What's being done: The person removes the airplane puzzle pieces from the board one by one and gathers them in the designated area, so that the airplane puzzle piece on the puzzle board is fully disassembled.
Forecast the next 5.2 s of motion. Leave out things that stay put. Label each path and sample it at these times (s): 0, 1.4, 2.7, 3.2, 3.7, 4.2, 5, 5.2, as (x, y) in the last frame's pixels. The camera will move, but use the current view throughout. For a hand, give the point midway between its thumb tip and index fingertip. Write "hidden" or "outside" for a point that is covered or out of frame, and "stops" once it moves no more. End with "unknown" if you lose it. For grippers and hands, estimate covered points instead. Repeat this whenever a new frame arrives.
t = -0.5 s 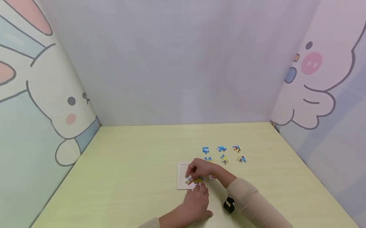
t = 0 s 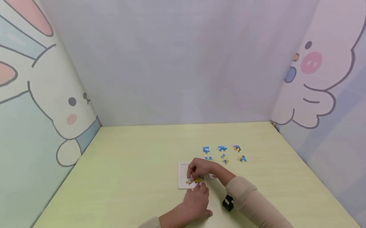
yellow, red and white puzzle piece: (191, 182) (191, 181) (213, 172) (219, 174) (228, 173) (231, 173) stops
left hand: (210, 206) (210, 205) (210, 206) (210, 205) (211, 206) (211, 208) (198, 199) (194, 194)
right hand: (190, 182) (190, 180) (213, 172) (221, 172) (228, 173) (232, 171) stops

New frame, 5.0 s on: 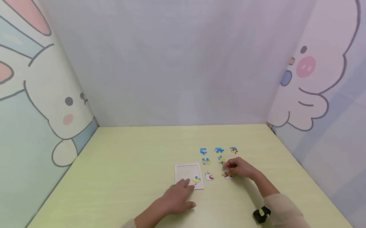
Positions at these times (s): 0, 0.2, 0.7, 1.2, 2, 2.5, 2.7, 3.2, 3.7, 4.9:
yellow, blue and white corner puzzle piece: (197, 181) (197, 181) (197, 181) (197, 181) (197, 181) (197, 181) (197, 181) (198, 177) (198, 177) (227, 175)
left hand: (195, 200) (190, 195) (184, 188) (182, 184) stops
right hand: (227, 172) (227, 171) (219, 171) (207, 173) (198, 183) (197, 183) (198, 183) (200, 178) (200, 177) (231, 175)

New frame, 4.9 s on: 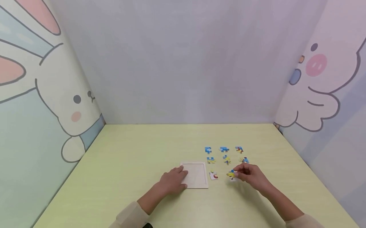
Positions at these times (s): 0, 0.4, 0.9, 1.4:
yellow, blue and white corner puzzle piece: (232, 175) (243, 173) (252, 173) (251, 173)
right hand: (236, 175) (248, 173) (255, 172) (254, 173)

